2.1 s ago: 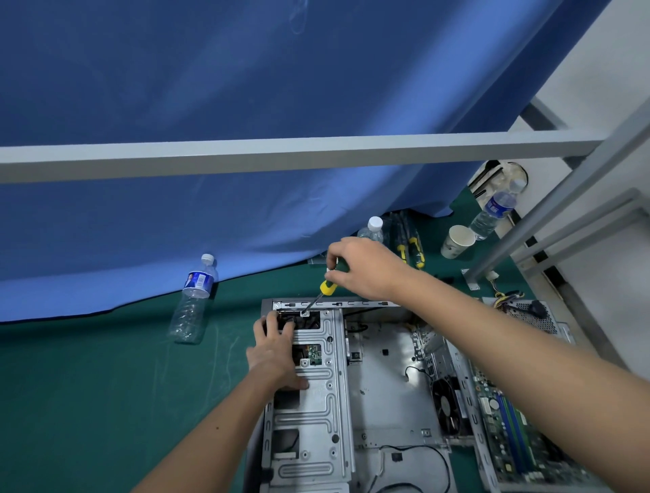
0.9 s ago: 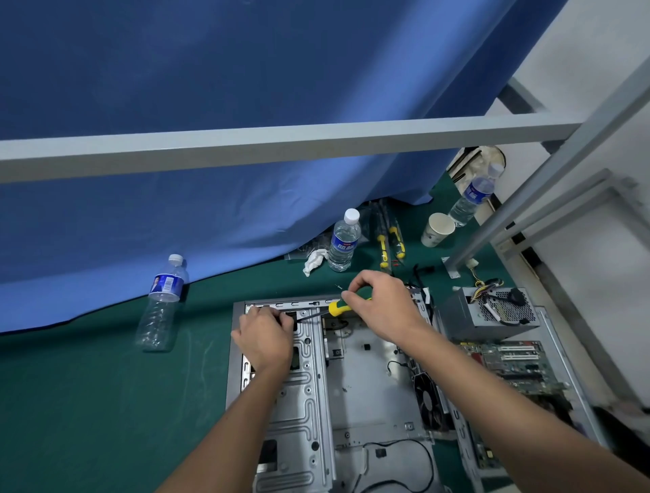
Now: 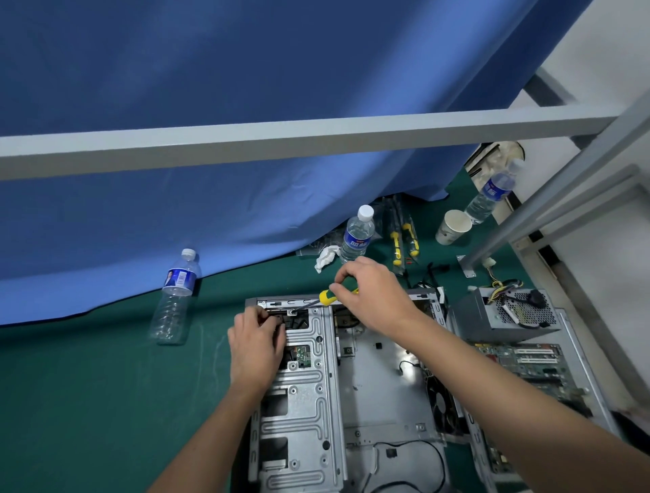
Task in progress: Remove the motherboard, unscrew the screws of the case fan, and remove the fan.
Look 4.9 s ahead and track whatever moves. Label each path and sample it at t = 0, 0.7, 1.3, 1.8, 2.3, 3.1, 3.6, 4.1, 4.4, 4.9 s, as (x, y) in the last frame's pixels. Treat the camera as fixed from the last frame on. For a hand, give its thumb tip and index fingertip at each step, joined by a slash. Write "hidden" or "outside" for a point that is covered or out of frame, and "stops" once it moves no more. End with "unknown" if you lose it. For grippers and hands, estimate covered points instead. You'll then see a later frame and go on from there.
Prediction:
yellow and green screwdriver: (327, 297) (290, 289) (293, 287) (300, 286) (305, 288) (306, 288) (307, 287) (302, 289) (289, 293) (305, 289)
left hand: (279, 329)/(275, 328) (280, 330)/(276, 329) (280, 329)/(277, 331) (280, 326)/(276, 322) (285, 323)/(279, 318) stops
right hand: (331, 283)/(337, 284) (284, 272)/(295, 270) (293, 275)/(287, 273) (294, 268)/(301, 268) (300, 274)/(307, 273) (302, 273)/(311, 274) (300, 272)/(310, 273) (294, 276)/(301, 269) (288, 280)/(278, 279) (292, 273)/(296, 260)

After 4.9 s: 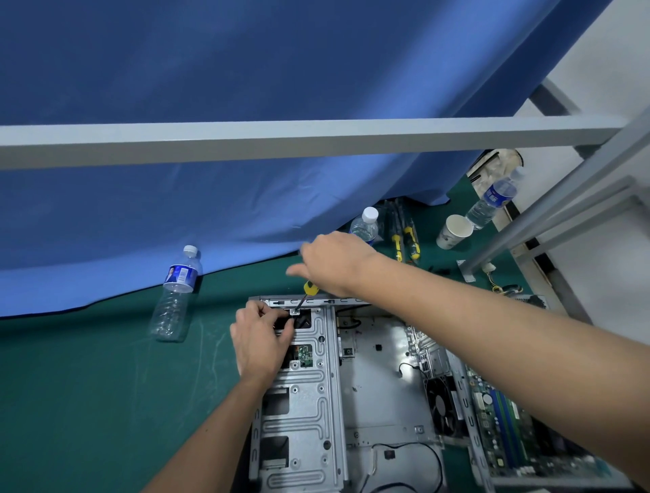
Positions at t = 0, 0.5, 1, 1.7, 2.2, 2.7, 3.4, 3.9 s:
yellow and green screwdriver: (311, 289) (299, 287) (303, 287) (381, 302) (364, 337) (363, 331) (368, 329) (371, 327)
black hard drive with green circuit board: (298, 347) (298, 347) (298, 347) (298, 347) (298, 347) (297, 346) (308, 343) (312, 343)
left hand: (289, 320)/(284, 316) (294, 312)/(289, 314) (293, 316)/(289, 319) (269, 332)/(268, 323) (271, 340)/(271, 332) (267, 340)/(260, 319) stops
right hand: (299, 272)/(303, 259) (295, 274)/(288, 268) (302, 275)/(292, 267) (407, 295)/(413, 296) (382, 365)/(372, 355) (347, 337)/(347, 344) (347, 331)/(348, 324) (347, 335)/(354, 317)

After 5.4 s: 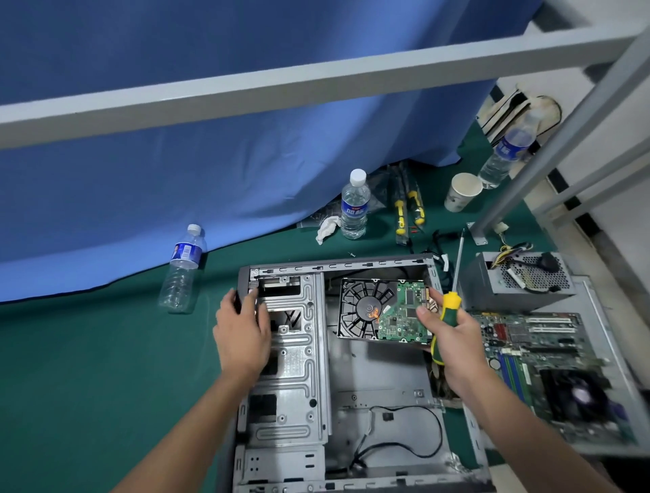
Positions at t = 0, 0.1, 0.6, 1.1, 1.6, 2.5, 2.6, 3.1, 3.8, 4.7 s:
yellow and green screwdriver: (451, 302) (455, 304) (497, 310) (536, 315) (539, 311) (464, 293) (469, 290) (501, 297) (578, 303) (616, 309)
black hard drive with green circuit board: (385, 310) (386, 312) (417, 320) (461, 330) (464, 334) (434, 317) (437, 316) (460, 325) (529, 329) (561, 321)
left hand: (261, 306)/(253, 293) (290, 310)/(277, 292) (376, 343)/(367, 320) (414, 347)/(416, 328) (383, 305)/(411, 308) (389, 300)/(395, 291) (393, 306)/(393, 292) (410, 318)/(415, 301) (470, 317)/(473, 305) (514, 345)/(522, 329)
right hand: (415, 308)/(424, 289) (419, 312)/(427, 292) (457, 319)/(464, 293) (501, 331)/(499, 320) (504, 329)/(512, 292) (454, 311)/(452, 266) (457, 309)/(457, 264) (492, 319)/(492, 274) (570, 325)/(562, 278) (608, 324)/(608, 281)

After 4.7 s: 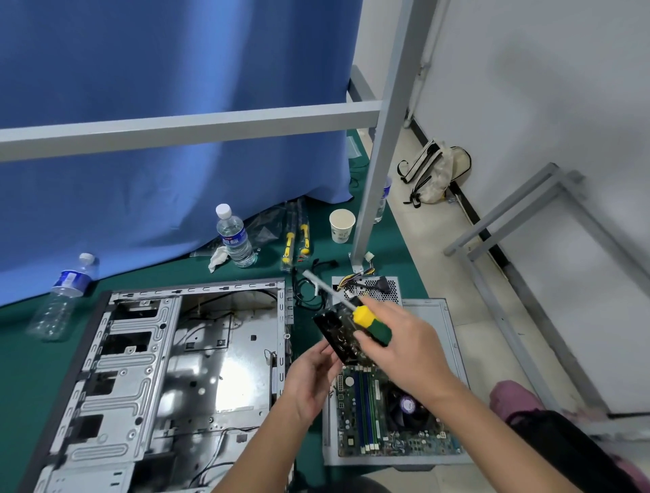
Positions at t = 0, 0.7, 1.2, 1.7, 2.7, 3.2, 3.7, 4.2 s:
yellow and green screwdriver: (364, 317) (432, 348) (415, 338) (382, 347) (339, 387) (318, 399) (329, 397) (345, 387)
black hard drive with green circuit board: (346, 331) (391, 362) (377, 350) stops
left hand: (329, 357)/(339, 343) (324, 366)/(330, 379) (335, 369)/(329, 380) (335, 369)/(337, 367) (282, 366)/(280, 354) (287, 382)/(276, 356) stops
right hand: (358, 329)/(359, 294) (408, 357)/(417, 351) (400, 343)/(407, 344) (361, 361)/(364, 359) (327, 409)/(327, 407) (315, 416)/(315, 410) (323, 413)/(328, 408) (336, 393)/(354, 387)

